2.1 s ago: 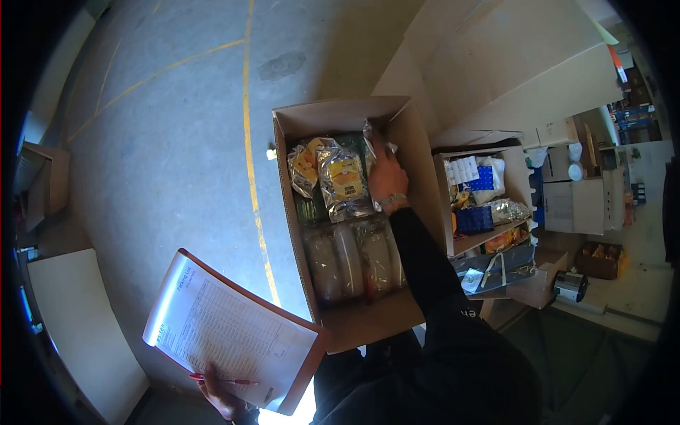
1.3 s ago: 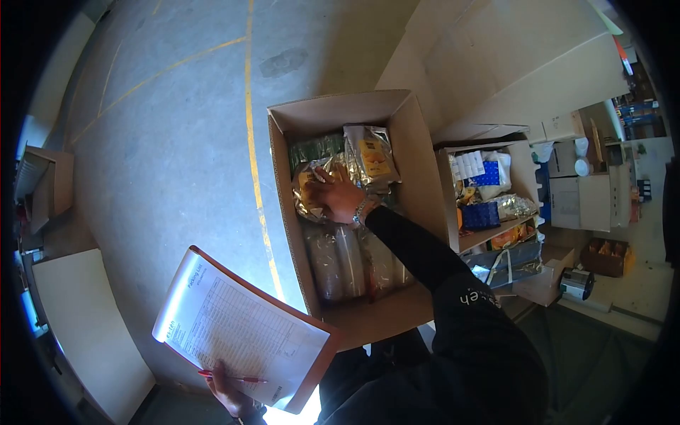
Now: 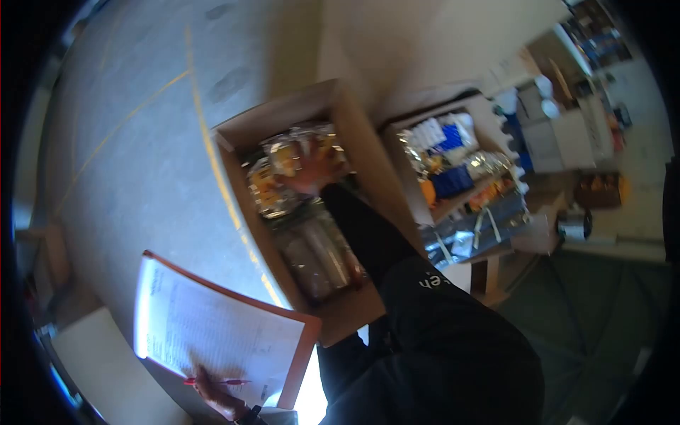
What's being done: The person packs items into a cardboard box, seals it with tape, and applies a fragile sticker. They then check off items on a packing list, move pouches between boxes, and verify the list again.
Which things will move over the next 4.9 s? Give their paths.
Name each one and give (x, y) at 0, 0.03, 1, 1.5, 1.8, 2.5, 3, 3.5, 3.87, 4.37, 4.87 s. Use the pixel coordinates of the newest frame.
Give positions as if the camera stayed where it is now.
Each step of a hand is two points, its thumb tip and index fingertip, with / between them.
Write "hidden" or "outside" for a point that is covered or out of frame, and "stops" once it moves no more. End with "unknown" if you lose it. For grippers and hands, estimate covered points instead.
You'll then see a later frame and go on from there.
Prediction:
clipboard with packing list: (221, 333) (223, 331) (254, 294) (270, 277) (275, 273) (269, 288) (272, 281) (273, 266) (273, 269) (270, 290) (282, 277)
red pen: (217, 381) (216, 382) hidden hidden hidden hidden hidden hidden hidden hidden (257, 323)
blue patterned packet: (449, 137) (449, 137) (448, 138) (439, 126) (421, 148) (405, 168) stops
pack of white paper rolls: (427, 134) (427, 134) (427, 134) (427, 124) (412, 161) (404, 183) stops
foil pouch with yellow label: hidden hidden hidden (436, 157) (436, 157) (436, 157) (436, 157) (436, 155) (411, 159) (410, 159) (441, 144)
right hand: (278, 182)/(299, 143) (279, 180)/(303, 143) (434, 142)/(439, 151) (422, 128)/(434, 138) (421, 167)/(429, 155) (434, 136)/(455, 143) (448, 147)/(452, 150) (425, 159)/(425, 158) (415, 155)/(428, 162) (421, 152)/(421, 164) (448, 150)/(450, 153)

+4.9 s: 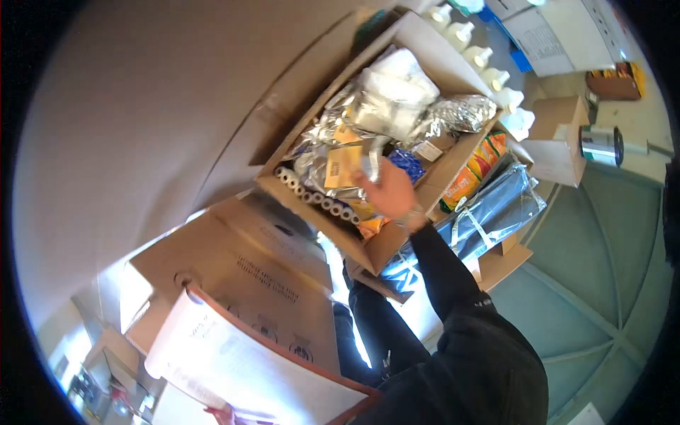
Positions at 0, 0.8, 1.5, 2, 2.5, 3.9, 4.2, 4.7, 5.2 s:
clipboard with packing list: (246, 372) (217, 424) (225, 418) (225, 419) (258, 389) (245, 422) outside (251, 422) (250, 424)
red pen: (240, 419) outside outside outside hidden outside outside stops
foil pouch with yellow label: hidden (201, 365) (215, 301) (215, 314) hidden (226, 303) (226, 303) (226, 303) (218, 314)
foil pouch with yellow label: (344, 167) (162, 319) (181, 314) stops
foil pouch with yellow label: hidden hidden hidden hidden (346, 136) (283, 322) (161, 366) (261, 344) (269, 349)
foil pouch with yellow label: hidden hidden hidden hidden hidden (289, 419) outside (271, 388) (273, 390)
left hand: (229, 408)/(222, 400) outside outside outside (236, 419)/(229, 412) outside outside outside outside
right hand: (359, 175)/(371, 168) (180, 358)/(183, 337) (197, 301)/(185, 283) (214, 360)/(187, 336) (360, 152)/(359, 157) (335, 334)/(325, 298) (180, 390)/(173, 365) (282, 358)/(279, 341) (215, 306)/(202, 295)

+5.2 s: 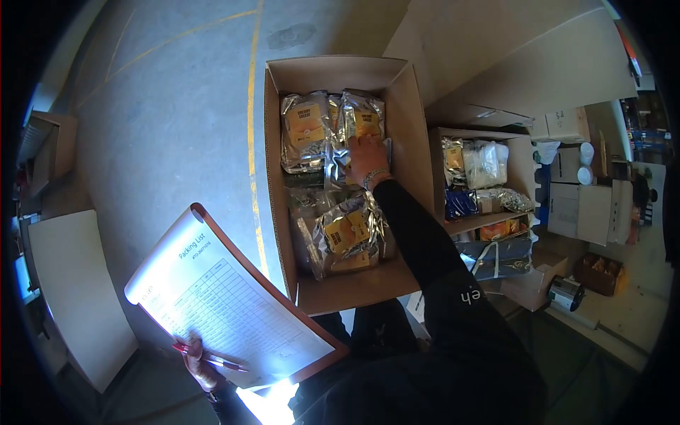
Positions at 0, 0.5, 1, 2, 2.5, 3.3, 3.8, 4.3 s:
foil pouch with yellow label: (356, 163) (362, 251) (362, 251) (362, 251) (362, 251) (351, 172) (356, 166) (356, 166)
foil pouch with yellow label: (346, 231) (349, 222) (319, 119) (306, 128) stops
foil pouch with yellow label: hidden hidden (342, 228) (342, 228) (342, 228) (342, 228) (342, 238) (307, 171)
right hand: (349, 157)/(351, 139) (356, 235)/(361, 217) (320, 126)/(332, 125) (353, 129)/(373, 106) (341, 124)/(364, 107) (340, 172)/(358, 151) (335, 236)/(347, 213) (303, 172)/(308, 142)

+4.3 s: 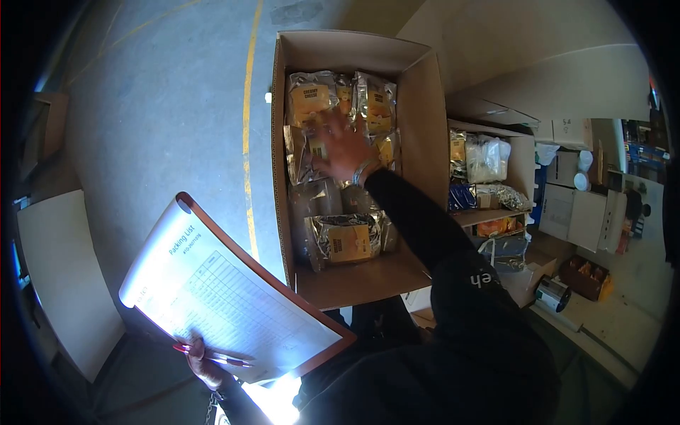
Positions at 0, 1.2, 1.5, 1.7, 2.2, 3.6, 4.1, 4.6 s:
clipboard with packing list: (226, 297) (229, 292) (228, 291) (233, 287) (298, 259) (250, 327) (256, 300) (234, 268)
red pen: (212, 355) (213, 351) (209, 352) (209, 352) (253, 288) (212, 367) (218, 338) hidden
foil pouch with yellow label: (345, 239) (373, 164) (381, 165) (386, 166) hidden (387, 174) hidden hidden
foil pouch with yellow label: hidden (454, 148) (454, 148) (454, 148) (454, 148) (392, 116) (308, 128) (308, 128)
foil pouch with yellow label: hidden hidden hidden hidden hidden (487, 150) (487, 150) (459, 144)
left hand: (193, 347)/(196, 332) (193, 343)/(194, 321) (190, 342)/(188, 318) (187, 339)/(182, 313) (250, 262)/(232, 222) (203, 359)/(194, 339) (212, 328)/(198, 299) (198, 241)/(181, 219)
right hand: (308, 154)/(316, 123) (350, 180)/(370, 160) unknown

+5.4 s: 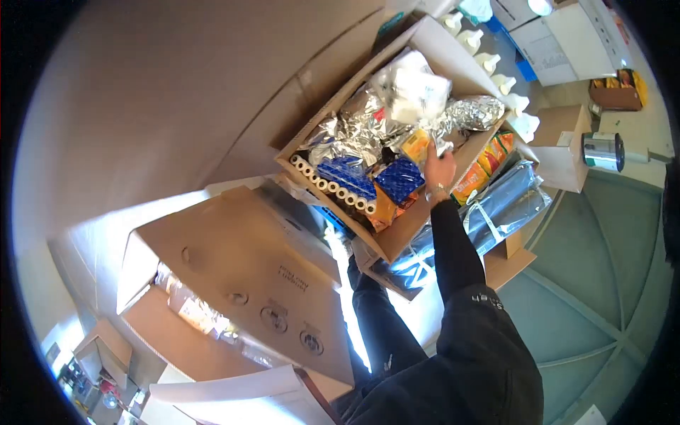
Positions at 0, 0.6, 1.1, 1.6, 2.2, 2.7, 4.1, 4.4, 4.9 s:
clipboard with packing list: (250, 402) outside outside outside outside outside hidden hidden hidden
foil pouch with yellow label: (418, 145) (195, 422) (234, 354) hidden hidden hidden hidden hidden hidden
left hand: (218, 412)/(203, 393) outside outside outside outside outside unknown
right hand: (430, 142)/(435, 154) (202, 412)/(197, 399) (239, 338)/(251, 324) outside unknown

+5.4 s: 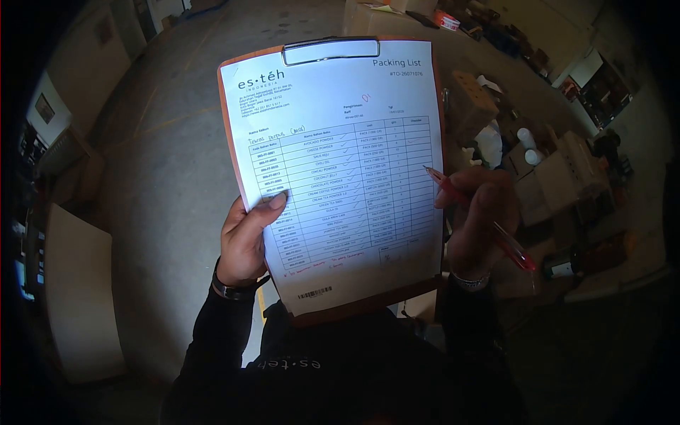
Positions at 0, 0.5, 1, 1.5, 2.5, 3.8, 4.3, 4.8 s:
clipboard with packing list: (338, 178) (341, 173) (336, 175) (330, 177) (327, 178) (336, 170) (336, 171) (324, 173)
red pen: (480, 218) (469, 218) (464, 223) (458, 226) (456, 227) (483, 384) (475, 362) (466, 337)
left hand: (270, 203)/(291, 180) (270, 195)/(291, 171) (265, 197)/(284, 172) (256, 201)/(278, 176) (254, 204)/(276, 179) (264, 199)/(284, 176) (264, 199)/(282, 174) (252, 201)/(272, 178)
right hand: (493, 189)/(462, 178) (464, 191)/(454, 181) (455, 198)/(447, 186) (448, 200)/(439, 187) (448, 204)/(438, 189) (412, 371)/(454, 333) (406, 366)/(456, 336) (419, 381)/(436, 312)

